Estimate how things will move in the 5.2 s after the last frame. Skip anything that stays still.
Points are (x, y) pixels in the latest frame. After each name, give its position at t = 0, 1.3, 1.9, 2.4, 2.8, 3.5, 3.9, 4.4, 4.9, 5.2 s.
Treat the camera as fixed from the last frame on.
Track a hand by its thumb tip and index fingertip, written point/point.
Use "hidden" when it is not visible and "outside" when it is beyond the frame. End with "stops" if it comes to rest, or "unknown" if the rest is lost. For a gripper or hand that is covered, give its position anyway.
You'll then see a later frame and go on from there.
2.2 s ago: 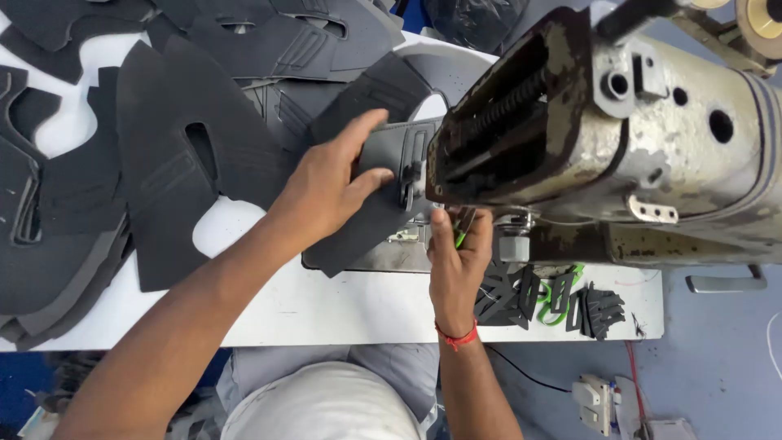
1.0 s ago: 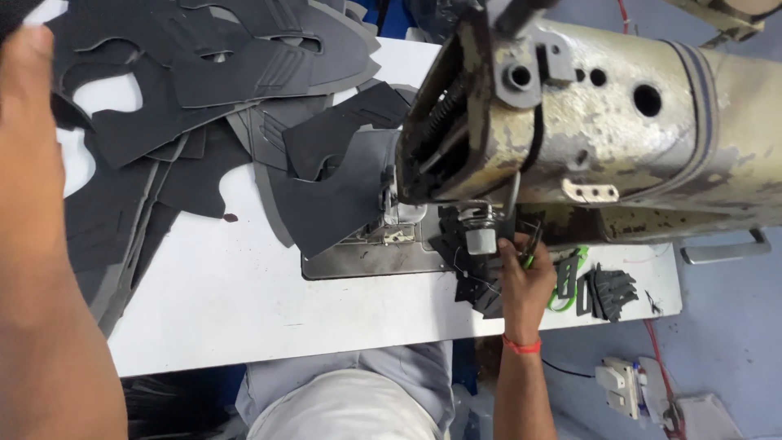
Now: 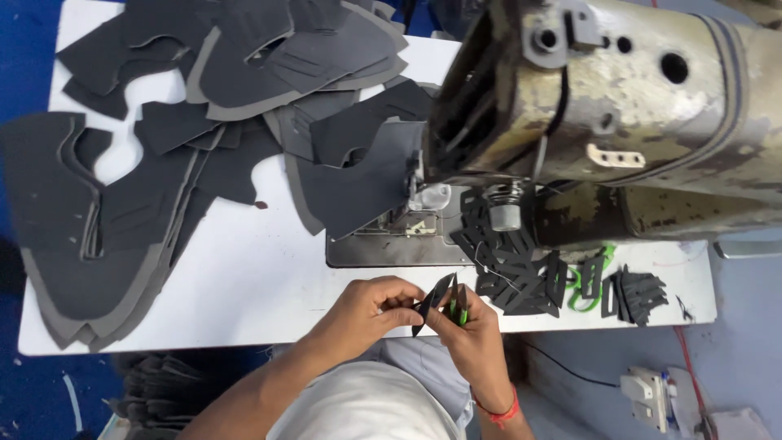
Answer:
green thread snips: (459, 306) (630, 337) (512, 348) (480, 333) (509, 320) (476, 328) (462, 312) (457, 285) (463, 250) (456, 242)
black shoe upper: (104, 226) (334, 333) (431, 295) (427, 293) (427, 290) (432, 288) (418, 268) (399, 250) (393, 244) (384, 241)
small black slotted patch: (433, 303) (604, 307) (455, 319) (430, 303) (423, 300) (426, 302) (412, 286) (400, 261) (407, 231) (404, 208)
left hand: (418, 316)/(424, 304) (262, 366)/(254, 343) (418, 303)/(416, 267) (416, 307)/(430, 280) (419, 301)/(422, 281) (423, 301)/(420, 274) (412, 263)/(412, 253) (408, 228)/(402, 228) (412, 202)/(408, 198) (410, 210)/(391, 164)
right hand: (426, 308)/(442, 315) (589, 310)/(592, 310) (481, 341)/(492, 325) (445, 326)/(452, 310) (483, 309)/(480, 296) (444, 327)/(441, 306) (430, 313)/(428, 288) (420, 283)/(424, 258) (425, 250)/(424, 229) (419, 237)/(432, 224)

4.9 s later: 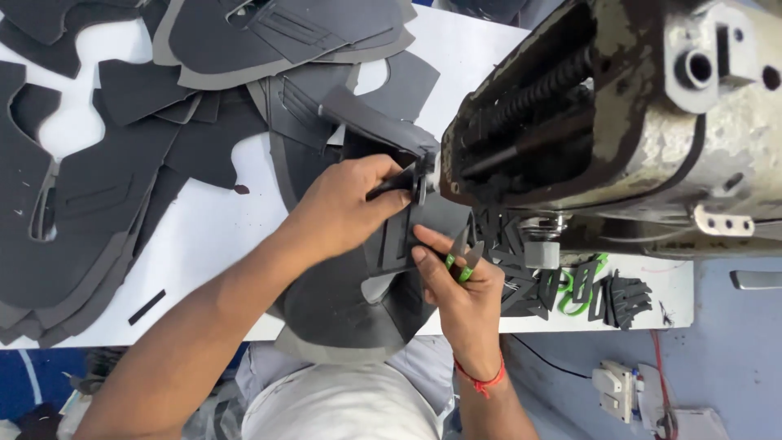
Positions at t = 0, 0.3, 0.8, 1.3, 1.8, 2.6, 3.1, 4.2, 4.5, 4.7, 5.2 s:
green thread snips: (462, 259) (455, 249) (457, 232) (431, 323) (408, 407) (347, 285) (305, 200) (465, 252) (466, 243) (473, 250) (473, 241)
black shoe upper: (376, 122) (376, 122) (376, 122) (376, 122) (376, 122) (421, 40) (247, 22) (192, 62) stops
black shoe upper: (385, 251) (376, 246) (386, 229) (391, 195) (393, 194) (375, 168) (380, 178) (393, 239) (390, 241) (403, 234) (408, 204)
small black slotted patch: (401, 232) (400, 205) (402, 193) hidden hidden hidden hidden hidden hidden hidden hidden
left hand: (411, 202)/(405, 194) (408, 211)/(388, 151) (408, 209)/(392, 131) (388, 210)/(385, 167) (390, 180)/(369, 141) (320, 110)/(326, 50) (260, 171)/(263, 175) (404, 237)/(395, 184) (407, 236)/(397, 191) (413, 239)/(402, 185) (420, 216)/(409, 150)
right hand: (419, 255)/(419, 230) (414, 240)/(429, 226) (420, 224)/(445, 208) (495, 223)/(510, 212) (384, 404)/(385, 391) (408, 317)/(386, 318) (311, 211)/(309, 207) (434, 243)/(445, 212) (434, 235)/(441, 207) (436, 245)/(448, 213) (441, 230)/(450, 203)

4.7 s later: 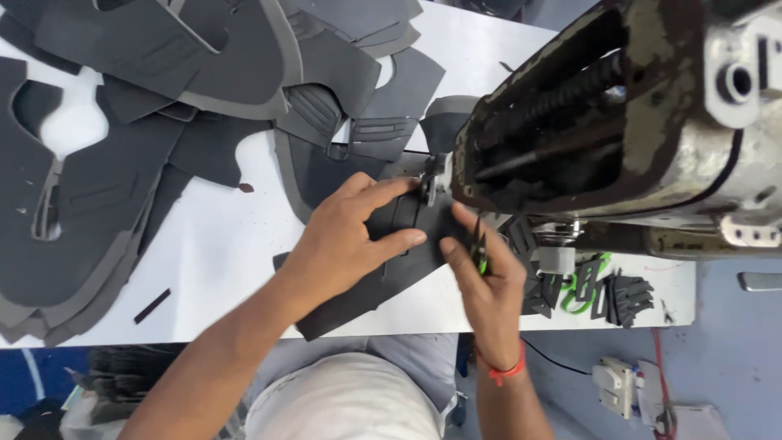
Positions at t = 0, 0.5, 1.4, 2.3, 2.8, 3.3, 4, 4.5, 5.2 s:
green thread snips: (480, 248) (481, 239) (473, 279) (494, 237) (496, 218) (509, 223) (530, 232) (525, 238) (461, 269)
black shoe upper: (409, 232) (414, 201) (360, 218) (404, 242) (400, 215) (374, 206) (418, 181) (430, 187) (395, 187)
left hand: (420, 238)/(409, 182) (427, 213)/(416, 147) (439, 420)/(453, 397) (409, 221)/(397, 164) (412, 183)/(406, 124) (434, 142)/(466, 96) (436, 229)/(419, 200) (430, 210)/(422, 190) (396, 230)/(385, 163)
right hand: (443, 243)/(455, 211) (448, 227)/(457, 200) (444, 271)/(463, 222) (462, 230)/(472, 199) (472, 205)/(467, 199) (517, 192)/(531, 175) (499, 219)/(510, 217) (491, 228)/(506, 202) (424, 261)/(444, 226)

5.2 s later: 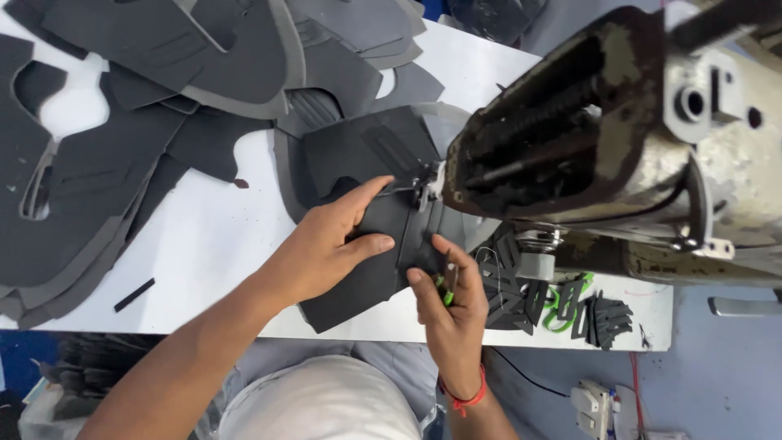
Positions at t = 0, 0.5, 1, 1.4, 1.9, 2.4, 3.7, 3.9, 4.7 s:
green thread snips: (448, 285) (478, 251) (465, 257) (490, 269) (520, 284) (406, 323) hidden hidden (458, 331)
black shoe upper: (391, 202) (390, 192) (396, 166) (412, 148) (390, 155) stops
black shoe upper: (55, 193) (55, 193) (55, 193) (55, 193) (55, 193) (55, 193) (353, 381) (463, 343) (409, 301)
small black slotted patch: hidden hidden hidden hidden (476, 266) (361, 314) hidden hidden (415, 300)
left hand: (389, 242)/(383, 178) (399, 222)/(395, 156) (402, 185)/(410, 118) (410, 151)/(417, 84) (347, 290)/(350, 265) (326, 277)/(327, 264) (380, 398)/(382, 366) (430, 353)/(446, 321) (408, 306)/(412, 285)
right hand: (414, 274)/(435, 242) (452, 233)/(457, 217) (452, 245)/(450, 244) (505, 255)/(517, 234) (491, 272)/(497, 269) (379, 324)/(378, 308) unknown

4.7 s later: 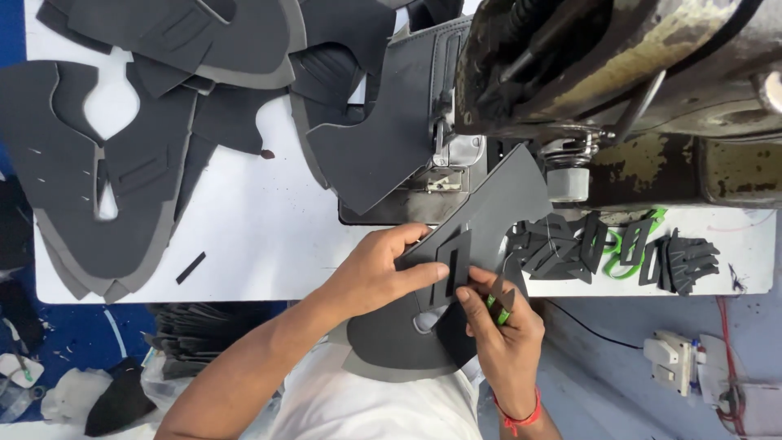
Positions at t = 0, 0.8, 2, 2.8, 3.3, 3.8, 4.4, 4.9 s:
green thread snips: (501, 297) (525, 290) (486, 292) (494, 238) (492, 218) (499, 191) (617, 291) (453, 310)
black shoe upper: (446, 269) (448, 264) (440, 251) (420, 222) (417, 209) (424, 190) (425, 140) (439, 142)
small black slotted patch: (451, 266) (448, 263) (432, 262) (430, 212) (432, 180) (434, 151) hidden hidden
left hand: (440, 272)/(446, 251) (441, 267)/(440, 257) (437, 242)/(423, 228) (437, 177)/(419, 179) (448, 184)/(424, 129) (446, 172)/(428, 105) (422, 149)/(396, 110) (363, 113)/(343, 80)
right hand: (464, 293)/(474, 271) (494, 280)/(489, 267) (450, 290)/(452, 260) (451, 236)/(453, 207) (451, 213)/(472, 202) (457, 186)/(481, 176) (573, 256)/(591, 253) (425, 307)/(421, 299)

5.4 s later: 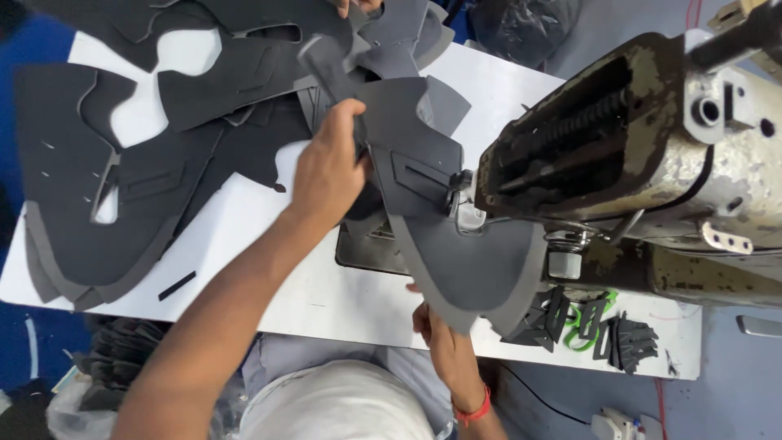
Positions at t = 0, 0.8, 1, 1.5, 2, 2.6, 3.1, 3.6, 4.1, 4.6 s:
green thread snips: (407, 336) (364, 295) (352, 284) (493, 262) (484, 268) (494, 253) (544, 304) (488, 280) (504, 264) (511, 250)
black shoe upper: (336, 79) (241, 48) (279, 38) (357, 106) stops
black shoe upper: (440, 202) (422, 189) (422, 197) (420, 248) (423, 241) (430, 211) (398, 194) (392, 247) (420, 261) (425, 238)
left hand: (364, 154)/(356, 109) (262, 142)/(249, 96) (319, 130)/(327, 103) (438, 243)/(431, 208) (440, 246)/(433, 193) (445, 228)/(440, 151) (412, 242)/(394, 265) (423, 247)/(422, 181) (430, 248)/(429, 193) (439, 210)/(444, 158)
right hand: (430, 300)/(410, 291) (343, 197)/(336, 204) (325, 284)/(346, 235) (466, 252)/(470, 229) (456, 261)/(466, 231) (466, 234)/(469, 234) (520, 267)/(524, 259) (462, 268)/(476, 236) (475, 255)/(486, 228) (482, 234)/(483, 233)

